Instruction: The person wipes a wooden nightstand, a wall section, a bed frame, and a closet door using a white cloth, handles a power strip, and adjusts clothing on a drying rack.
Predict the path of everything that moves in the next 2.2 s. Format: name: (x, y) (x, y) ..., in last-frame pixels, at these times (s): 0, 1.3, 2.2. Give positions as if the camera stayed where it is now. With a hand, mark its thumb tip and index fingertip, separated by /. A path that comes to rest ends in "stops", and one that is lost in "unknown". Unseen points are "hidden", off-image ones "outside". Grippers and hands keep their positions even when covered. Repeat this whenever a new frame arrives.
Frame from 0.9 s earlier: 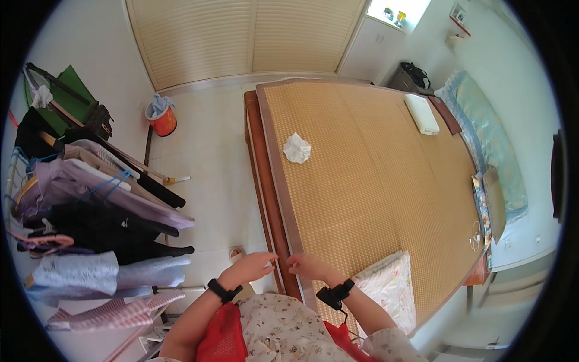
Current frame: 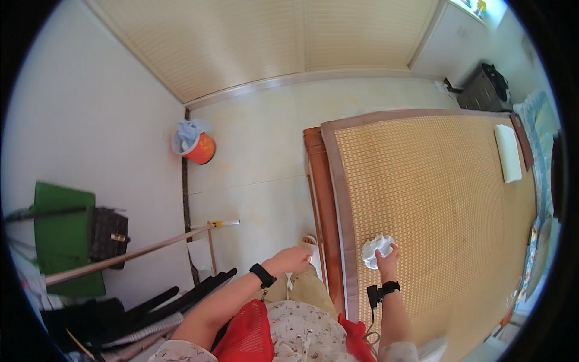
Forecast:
white cloth: (377, 251) (311, 280) (254, 216)
left hand: (299, 266)/(301, 262) (289, 273)/(291, 266) (237, 206)/(234, 192)
right hand: (367, 256)/(383, 246) (309, 281)/(315, 270) (319, 315)/(319, 300)

